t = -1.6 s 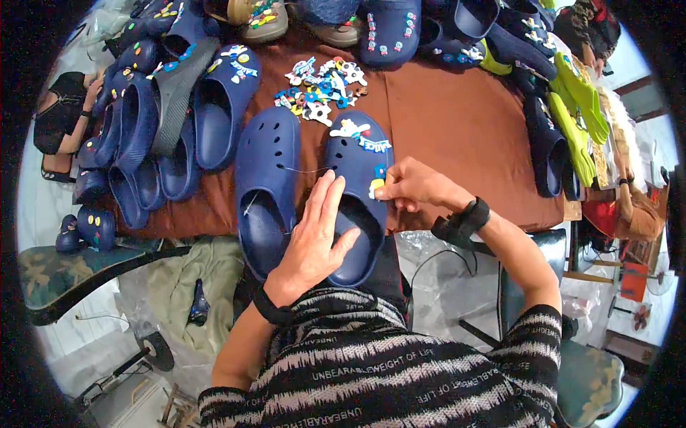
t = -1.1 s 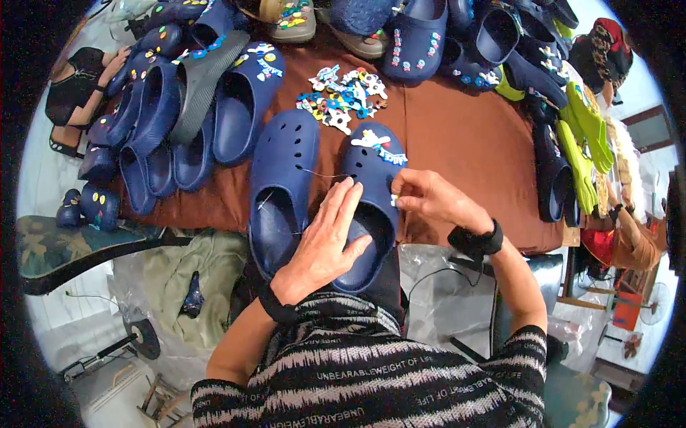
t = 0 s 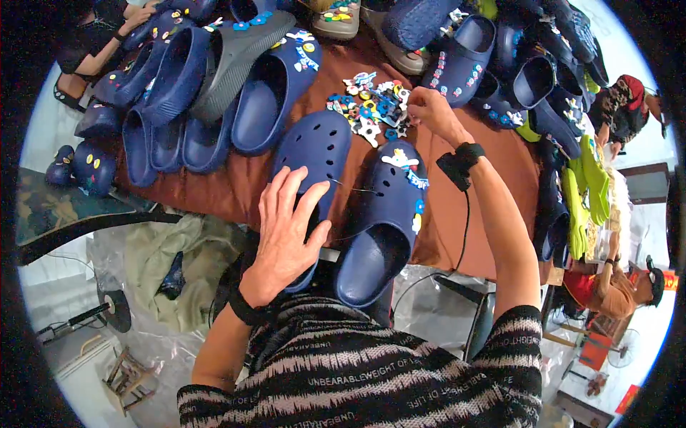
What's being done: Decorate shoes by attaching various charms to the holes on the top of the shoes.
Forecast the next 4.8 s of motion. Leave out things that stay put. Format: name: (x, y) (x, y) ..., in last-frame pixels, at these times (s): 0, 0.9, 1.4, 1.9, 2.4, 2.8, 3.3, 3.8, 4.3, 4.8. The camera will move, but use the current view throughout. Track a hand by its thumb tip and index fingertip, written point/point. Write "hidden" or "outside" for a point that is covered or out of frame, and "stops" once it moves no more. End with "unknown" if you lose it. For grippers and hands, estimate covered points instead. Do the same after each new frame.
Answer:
round red and white charm: hidden hidden hidden hidden hidden hidden hidden hidden (393, 149) (394, 169)
right hand: (407, 111)/(408, 106) (400, 101)/(397, 94) (381, 122)/(380, 112) (382, 107)/(386, 107) (387, 115)/(383, 102) (377, 123)/(368, 111) (373, 121)/(374, 113) (370, 119)/(372, 113) (392, 148)/(394, 153) (395, 168)/(398, 165)

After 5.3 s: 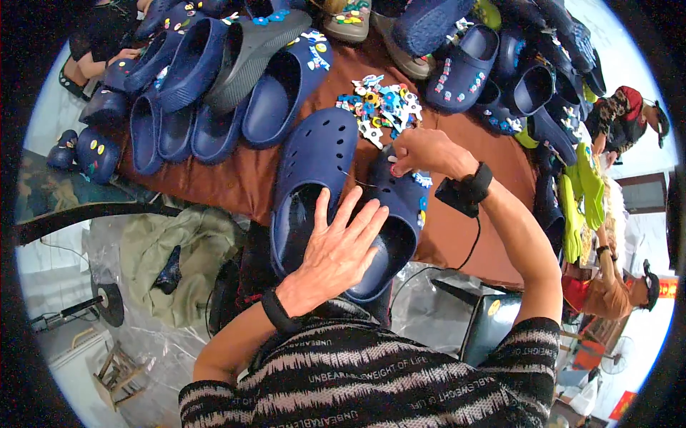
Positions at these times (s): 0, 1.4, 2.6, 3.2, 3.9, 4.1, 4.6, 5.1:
small white star charm: hidden hidden (413, 124) (391, 175) (387, 182) stops
right hand: (394, 174)/(404, 162) (431, 119)/(432, 123) (411, 136)/(411, 126) (406, 183)/(397, 174) (408, 193)/(392, 184) (407, 194)/(389, 185) (406, 133)/(404, 131) (390, 138)/(391, 126)

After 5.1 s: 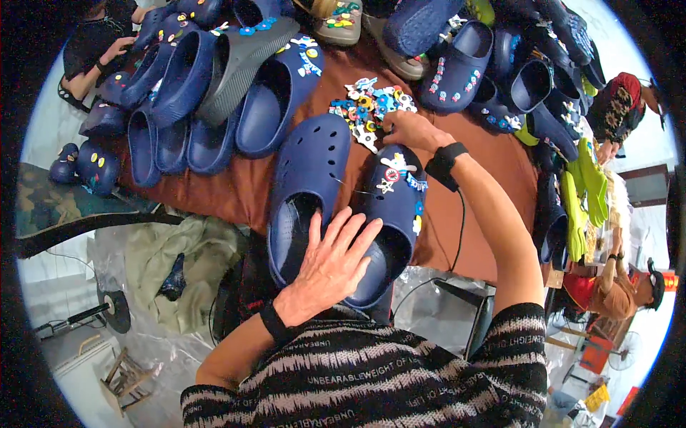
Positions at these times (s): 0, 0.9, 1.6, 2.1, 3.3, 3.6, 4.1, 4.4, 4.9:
green, yellow and red charm: hidden hidden (397, 130) (387, 193) stops
left hand: (365, 261)/(375, 222) (355, 244)/(379, 215) (354, 244)/(380, 214) (354, 243)/(380, 215) (356, 244)/(377, 216) (351, 247)/(363, 223) (346, 218)/(370, 187) (337, 229)/(346, 221) (321, 227)/(344, 197)
right hand: (387, 142)/(387, 130) (392, 133)/(393, 123) (395, 122)/(396, 125) (396, 196)/(397, 191) (411, 199)/(400, 191) (411, 195)/(404, 182) (379, 240)/(381, 198) (380, 233)/(377, 202) (396, 223)/(388, 194)

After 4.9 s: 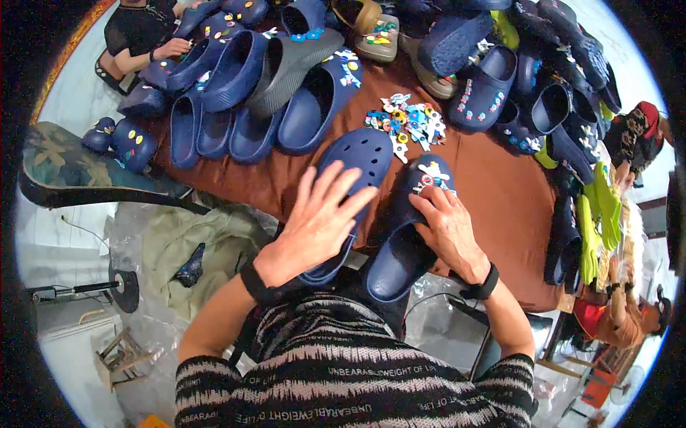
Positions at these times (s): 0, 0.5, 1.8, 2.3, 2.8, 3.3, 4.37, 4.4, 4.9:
navy blue clog: (343, 203) (341, 203) (360, 207) (357, 207) (352, 208) (356, 207) (366, 207) (366, 208) (359, 214)
white long-eared dog charm: hidden hidden hidden hidden hidden (410, 132) (413, 156) (416, 159) (414, 185)
left hand: (349, 223)/(374, 196) (317, 216)/(324, 183) (337, 220)/(350, 188) (335, 220)/(347, 188) (331, 222)/(342, 191) (360, 222)/(360, 184) (375, 223)/(386, 202) (374, 223)/(385, 201) (363, 213)/(377, 198)
right hand: (419, 227)/(413, 198) (428, 146)/(430, 143) (437, 123)/(434, 116) (415, 139)/(406, 131) (403, 149)/(395, 141) (411, 148)/(403, 134) (416, 170)/(415, 156) (418, 173)/(418, 159) (423, 193)/(417, 180)

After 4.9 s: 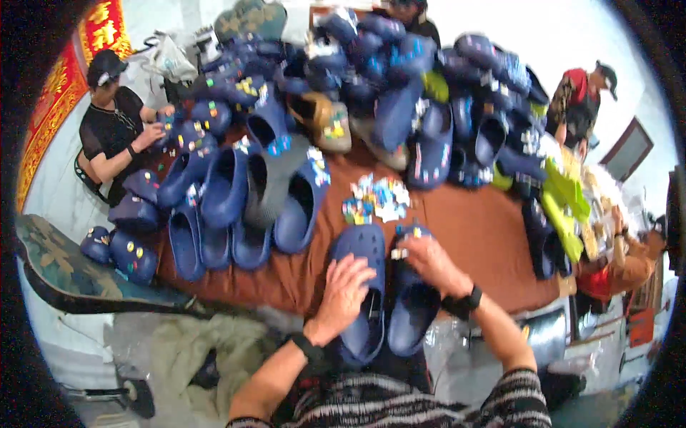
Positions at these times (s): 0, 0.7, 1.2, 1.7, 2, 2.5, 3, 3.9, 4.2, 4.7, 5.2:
white long-eared dog charm: (399, 254) (372, 234) (367, 239) (366, 241) (368, 237) (366, 241) (361, 237) (375, 238) stops
left hand: (364, 289)/(372, 274) (377, 290)/(368, 275) (378, 288)/(371, 274) (377, 288)/(370, 275) (377, 288)/(371, 273) (375, 288)/(370, 275) (377, 289)/(371, 275) (368, 292)/(368, 275) (332, 298)/(346, 273) (341, 303)/(359, 279) (356, 294)/(374, 273)
right hand: (408, 257)/(400, 249) (378, 237)/(380, 230) (380, 247)/(379, 241) (381, 254)/(380, 248) (377, 243)/(378, 237) (375, 251)/(378, 245) (364, 244)/(365, 236) (411, 247)/(406, 240) (393, 243)/(393, 240) (374, 222)/(368, 224) (401, 207)/(398, 206)

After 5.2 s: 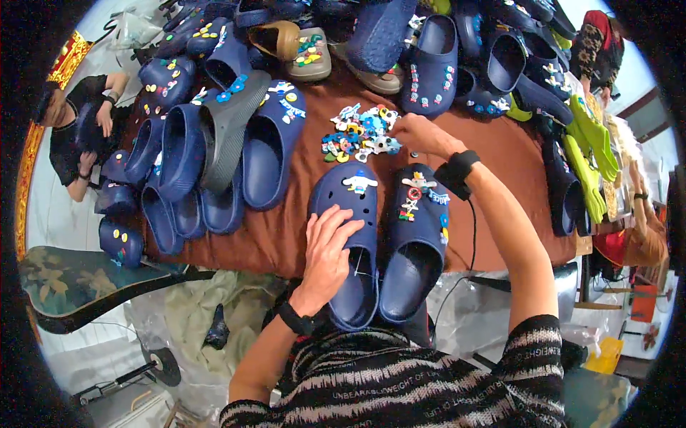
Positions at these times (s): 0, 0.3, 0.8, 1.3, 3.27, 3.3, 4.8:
small blue charm: hidden hidden hidden (390, 146) (370, 185) (368, 185) (358, 197)
right hand: (394, 138)/(392, 137) (410, 155)/(412, 144) (384, 147)/(386, 139) (392, 151)/(394, 144) (376, 185)/(377, 182) (376, 185)/(376, 181) (387, 207)/(362, 198)

